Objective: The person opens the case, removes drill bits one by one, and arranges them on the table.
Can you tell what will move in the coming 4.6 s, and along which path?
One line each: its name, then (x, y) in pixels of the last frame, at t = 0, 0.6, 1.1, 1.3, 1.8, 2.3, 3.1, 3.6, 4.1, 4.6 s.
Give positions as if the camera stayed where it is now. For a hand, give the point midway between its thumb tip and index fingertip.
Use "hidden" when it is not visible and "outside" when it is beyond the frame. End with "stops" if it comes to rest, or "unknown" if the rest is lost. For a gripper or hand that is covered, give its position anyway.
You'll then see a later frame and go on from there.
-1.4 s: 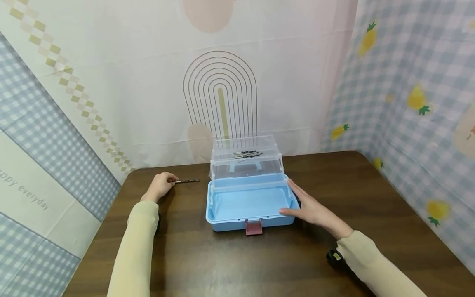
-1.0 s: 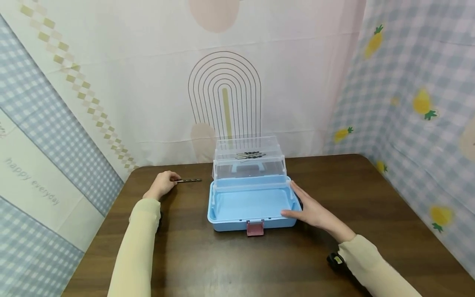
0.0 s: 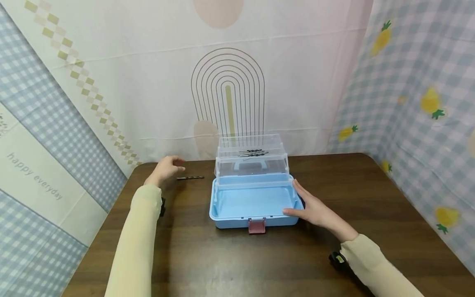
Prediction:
left hand: (187, 164) (203, 141) (224, 141) (231, 143) (240, 148) (241, 151) (244, 154) (246, 155) (243, 155) (238, 155)

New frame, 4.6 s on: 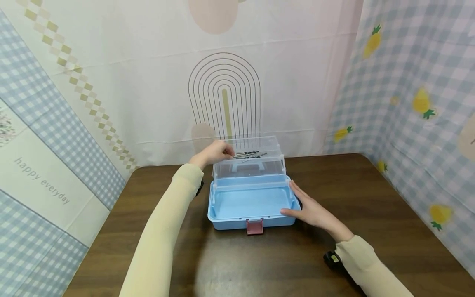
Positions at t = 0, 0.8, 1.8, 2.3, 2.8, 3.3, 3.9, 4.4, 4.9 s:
thin silver drill bit: (244, 157) (244, 148) (218, 144) (194, 140) (175, 140) (180, 159) (186, 176) (188, 185) (188, 188)
left hand: (235, 157) (233, 148) (206, 144) (182, 142) (164, 142) (170, 159) (176, 177) (179, 185) (180, 188)

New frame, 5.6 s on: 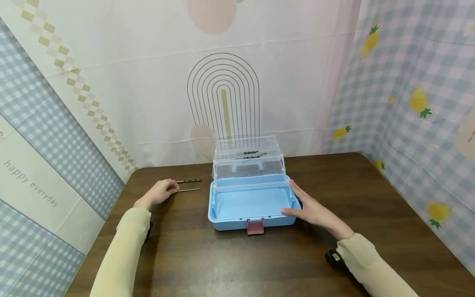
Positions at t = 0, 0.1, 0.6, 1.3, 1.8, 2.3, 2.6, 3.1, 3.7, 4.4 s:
left hand: (179, 190) (179, 190) (177, 187) (184, 171) (194, 156) (205, 146) (215, 142) (230, 136) (242, 147) (242, 153)

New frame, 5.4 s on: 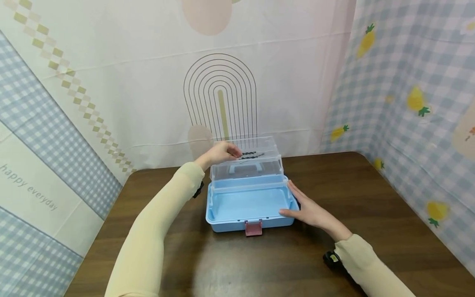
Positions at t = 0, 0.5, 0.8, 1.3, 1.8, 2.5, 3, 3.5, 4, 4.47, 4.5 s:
medium dark twist drill bit: (246, 153) (245, 154) (246, 153) (246, 153) (243, 150) (225, 149) (202, 151) (188, 156) (184, 168) (183, 177) (182, 178)
left hand: (241, 158) (242, 158) (242, 158) (242, 157) (239, 150) (221, 150) (198, 150) (182, 157) (179, 169) (176, 179) (176, 179)

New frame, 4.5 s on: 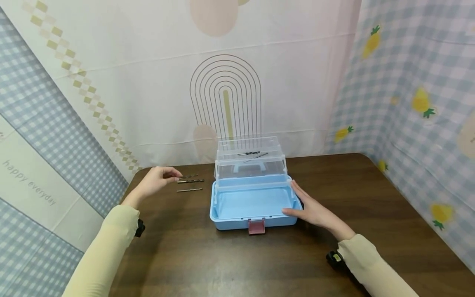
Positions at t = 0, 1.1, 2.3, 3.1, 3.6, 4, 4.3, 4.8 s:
medium dark twist drill bit: (188, 176) (187, 197) stops
left hand: (182, 177) (183, 197) (182, 199) (182, 196) (183, 182) (191, 170) (194, 156) (202, 139)

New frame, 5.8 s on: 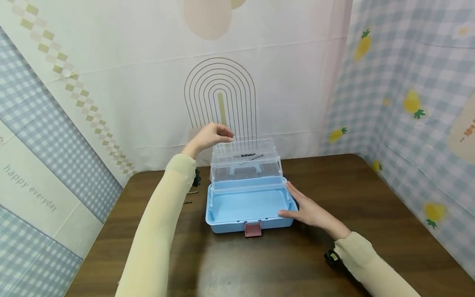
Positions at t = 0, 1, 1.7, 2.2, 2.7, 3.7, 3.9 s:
short dark twist drill bit: (244, 156) (244, 156) (244, 156) (243, 156) (244, 156) (219, 150) (205, 152)

